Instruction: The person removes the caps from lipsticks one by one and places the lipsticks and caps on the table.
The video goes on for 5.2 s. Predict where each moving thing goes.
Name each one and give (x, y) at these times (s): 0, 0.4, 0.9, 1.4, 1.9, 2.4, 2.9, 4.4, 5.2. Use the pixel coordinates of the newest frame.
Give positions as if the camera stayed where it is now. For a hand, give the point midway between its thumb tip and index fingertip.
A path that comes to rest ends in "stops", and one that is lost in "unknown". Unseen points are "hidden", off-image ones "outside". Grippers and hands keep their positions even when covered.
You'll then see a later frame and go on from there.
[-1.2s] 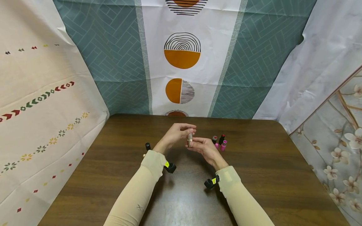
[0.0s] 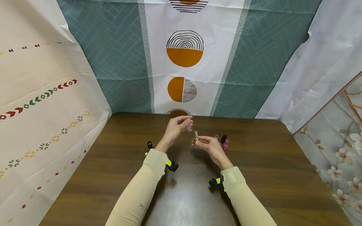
gold lipstick with red tip: (196, 138) (199, 135) (209, 128) (214, 126) (211, 126) (205, 125) (202, 131) (200, 133) (200, 133)
clear lipstick cap: (189, 127) (190, 128) (196, 131) (200, 133) (198, 133) (196, 134) (194, 134) hidden (193, 134)
left hand: (189, 118) (191, 119) (196, 123) (201, 125) (202, 126) (198, 128) (196, 129) (196, 123) (190, 120)
right hand: (193, 140) (198, 137) (207, 131) (212, 129) (209, 128) (203, 127) (199, 133) (196, 129) (202, 124)

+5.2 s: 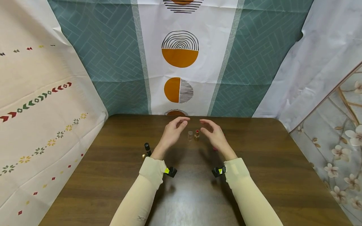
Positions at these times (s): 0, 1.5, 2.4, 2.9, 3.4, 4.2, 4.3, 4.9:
pink lipstick: (158, 159) (158, 159) (158, 159) (159, 159) (161, 160) (176, 152) (178, 152) (185, 148)
pink lipstick cap: (157, 153) (157, 153) (158, 153) (158, 153) (160, 152) (173, 144) (174, 142) (182, 140)
left hand: (187, 121) (164, 146) (163, 153) (161, 155) (161, 153) (175, 144) (177, 143) (185, 141)
right hand: (199, 125) (186, 141) (182, 148) stops

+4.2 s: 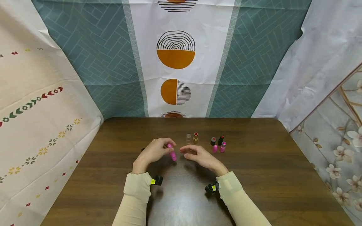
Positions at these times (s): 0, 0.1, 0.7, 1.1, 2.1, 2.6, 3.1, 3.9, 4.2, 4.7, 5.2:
pink lipstick: (174, 157) (176, 156) (183, 152) (186, 150) (191, 148) (193, 146) (193, 146) (202, 136) (202, 136) (199, 141) (197, 144)
pink lipstick cap: (170, 148) (172, 147) (180, 144) (185, 141) (190, 139) (192, 137) (192, 134) (188, 132) (188, 135) (189, 139) (188, 143)
left hand: (173, 148) (175, 148) (183, 145) (187, 141) (193, 137) (195, 134) (192, 129) (190, 128) (190, 131) (190, 136) (190, 141)
right hand: (181, 153) (181, 153) (181, 152) (183, 151) (187, 148) (190, 146) (190, 149) (199, 138) (198, 138) (195, 142) (194, 146)

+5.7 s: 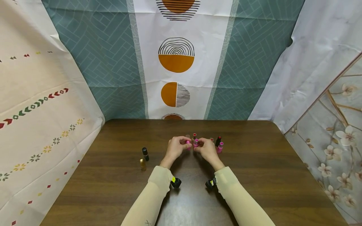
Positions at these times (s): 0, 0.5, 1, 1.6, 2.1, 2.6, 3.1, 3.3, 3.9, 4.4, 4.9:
left hand: (190, 143) (189, 143) (190, 145) (188, 142) (188, 142) (188, 141) (179, 137) (173, 135) (155, 141) (150, 148) (147, 151)
right hand: (193, 146) (192, 147) (193, 147) (193, 146) (197, 138) (193, 138) (186, 141) (182, 142) (172, 147) (169, 151) (165, 155)

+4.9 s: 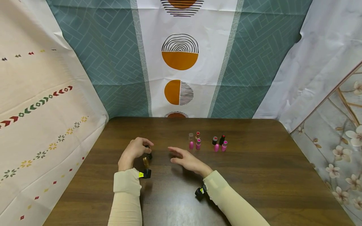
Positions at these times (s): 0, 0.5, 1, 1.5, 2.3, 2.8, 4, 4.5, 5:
black lipstick with peach tip: (149, 156) (155, 156) (166, 153) (173, 156) (184, 152) (188, 149) (193, 147) stops
black lipstick cap: (148, 149) (153, 150) (162, 148) (171, 148) (183, 144) (187, 141) (193, 138) stops
left hand: (150, 149) (153, 145) (163, 142) (173, 142) (185, 137) (190, 135) (196, 131) (195, 131) (193, 131)
right hand: (168, 154) (166, 155) (168, 152) (171, 152) (181, 149) (185, 147) (190, 144) stops

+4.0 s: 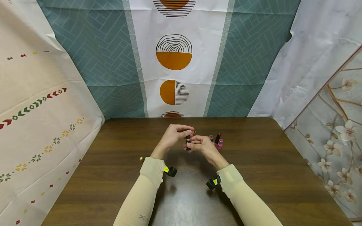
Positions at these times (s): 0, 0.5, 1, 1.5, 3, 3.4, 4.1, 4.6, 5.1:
black lipstick with peach tip: (188, 146) (188, 146) (187, 146) (187, 148) (198, 142) (199, 146) (202, 150) stops
black lipstick cap: (188, 137) (187, 137) (186, 137) (181, 131) (187, 141) (190, 149) (193, 151) stops
left hand: (191, 130) (190, 130) (188, 130) (183, 125) (189, 137) (194, 146) (196, 152) (196, 151) (194, 140)
right hand: (185, 143) (185, 144) (184, 144) (184, 148) (195, 142) (197, 147) (200, 152) (199, 152) (199, 142)

